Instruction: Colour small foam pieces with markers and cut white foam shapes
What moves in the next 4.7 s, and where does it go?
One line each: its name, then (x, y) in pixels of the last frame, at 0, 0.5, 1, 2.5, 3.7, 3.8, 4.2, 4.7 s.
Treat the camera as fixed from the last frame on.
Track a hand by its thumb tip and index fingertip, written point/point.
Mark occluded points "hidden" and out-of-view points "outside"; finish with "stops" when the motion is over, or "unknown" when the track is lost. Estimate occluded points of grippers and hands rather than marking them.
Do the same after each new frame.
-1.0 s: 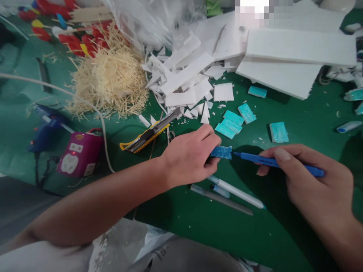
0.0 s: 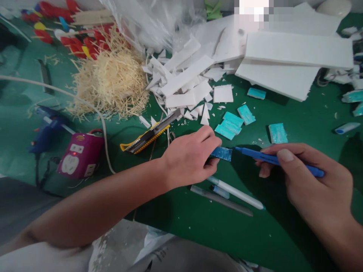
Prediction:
dark blue marker: (280, 161) (280, 165) (279, 165) (270, 164) (270, 161) (270, 169) (270, 160) (269, 167)
left hand: (211, 155)/(213, 151) (221, 160)/(210, 143) (215, 160)/(216, 146) stops
right hand: (271, 147)/(262, 157) (270, 148)/(262, 158) (271, 149)/(262, 160) (264, 152)/(256, 162) (265, 148)/(256, 159) (263, 149)/(255, 162) (264, 148)/(254, 157) (262, 151)/(252, 160)

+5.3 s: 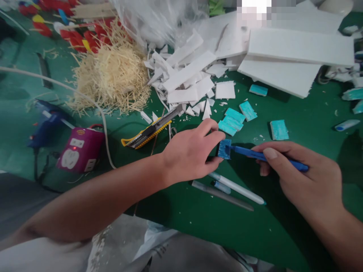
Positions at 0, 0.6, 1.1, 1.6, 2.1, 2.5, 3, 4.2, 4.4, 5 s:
dark blue marker: (268, 157) (268, 153) (270, 153) (274, 154) (272, 161) (273, 160) (271, 161) (273, 163) (272, 161) (269, 158)
right hand: (263, 146)/(252, 153) (264, 144)/(253, 150) (267, 143)/(254, 150) (270, 140)/(257, 153) (269, 144)/(257, 158) (267, 143)/(257, 158) (266, 146)/(256, 158) (266, 145)/(256, 160) (269, 144)/(255, 158) (265, 145)/(254, 154)

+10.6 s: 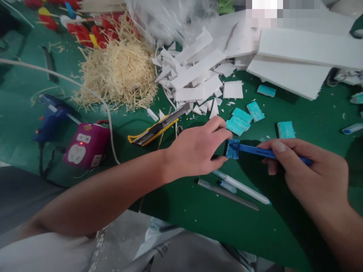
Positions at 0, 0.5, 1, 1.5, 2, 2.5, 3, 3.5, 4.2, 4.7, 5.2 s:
dark blue marker: (272, 154) (271, 153) (270, 155) (270, 154) (271, 152) (273, 151) (276, 151) (276, 154) (281, 154) (287, 154) (283, 156)
right hand: (268, 140)/(256, 152) (269, 140)/(258, 148) (266, 139)/(257, 149) (270, 139)/(258, 146) (270, 138)/(259, 146) (272, 137)/(260, 146) (277, 139)/(263, 147) (279, 139)/(266, 148) (281, 141)/(267, 150) (289, 141)/(272, 148) (283, 144)/(267, 152)

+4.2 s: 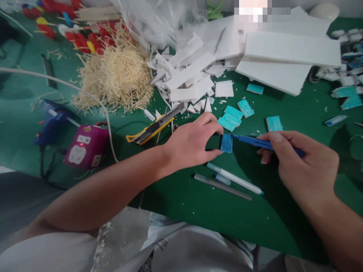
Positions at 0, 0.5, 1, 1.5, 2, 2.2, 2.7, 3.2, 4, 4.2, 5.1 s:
dark blue marker: (268, 145) (273, 145) (270, 147) (261, 151) (259, 153) (260, 152) (262, 155) (264, 154) (268, 155) (263, 158) (263, 153)
right hand: (266, 133)/(256, 142) (273, 133)/(261, 141) (268, 136)/(257, 144) (261, 136)/(252, 145) (261, 140)/(251, 144) (263, 139)/(252, 144) (264, 138)/(253, 147) (266, 141)/(255, 146) (267, 143)/(258, 149) (268, 144)/(257, 150) (261, 144)/(249, 149)

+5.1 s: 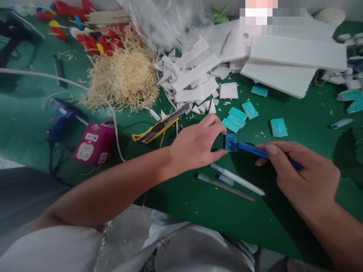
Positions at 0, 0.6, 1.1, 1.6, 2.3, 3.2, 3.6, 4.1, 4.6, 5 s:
dark blue marker: (267, 154) (269, 158) (279, 156) (269, 158) (265, 158) (273, 159) (273, 157) (272, 158) (271, 160) (275, 159)
right hand: (265, 145)/(253, 150) (267, 147)/(258, 151) (279, 142)/(264, 148) (268, 148)/(257, 151) (263, 147)/(255, 149) (272, 145)/(261, 152) (272, 147)/(265, 150) (271, 149)/(264, 149) (269, 150)/(266, 149) (272, 147)/(264, 150)

